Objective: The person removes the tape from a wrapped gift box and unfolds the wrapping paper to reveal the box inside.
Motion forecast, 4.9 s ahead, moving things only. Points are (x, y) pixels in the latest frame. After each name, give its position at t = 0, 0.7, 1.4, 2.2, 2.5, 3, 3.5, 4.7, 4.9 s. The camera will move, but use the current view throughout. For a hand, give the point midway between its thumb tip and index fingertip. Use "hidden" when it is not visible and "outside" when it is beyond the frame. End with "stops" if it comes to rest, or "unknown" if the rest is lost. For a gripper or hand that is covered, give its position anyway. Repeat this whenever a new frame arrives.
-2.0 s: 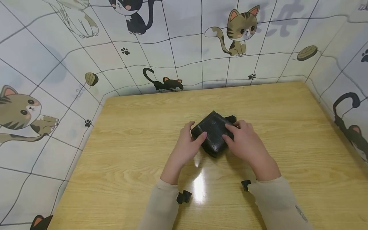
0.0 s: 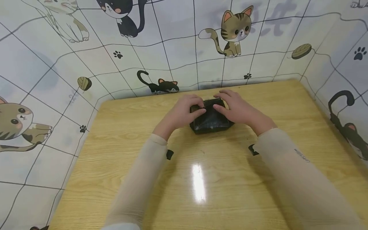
black wrapping paper: (211, 118) (215, 138) (214, 141) (215, 142) (216, 142) (214, 142) (215, 144) (215, 142) (217, 142)
left hand: (207, 111) (193, 164) (197, 174) (189, 116) (188, 117) (183, 120) (187, 116) (182, 121) (185, 115)
right hand: (217, 102) (240, 153) (239, 155) (235, 154) (235, 154) (235, 154) (218, 132) (203, 95) (201, 92)

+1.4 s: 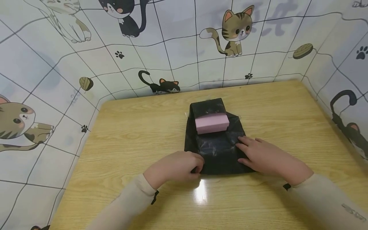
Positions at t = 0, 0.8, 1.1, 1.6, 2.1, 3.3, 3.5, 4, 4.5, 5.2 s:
left hand: (198, 174) (190, 116) (189, 117) (184, 120) (188, 116) (183, 121) (186, 114) (188, 110) (199, 115) (199, 140)
right hand: (241, 155) (236, 154) (236, 154) (237, 154) (219, 131) (204, 95) (202, 92) (197, 90) (210, 93) (229, 109)

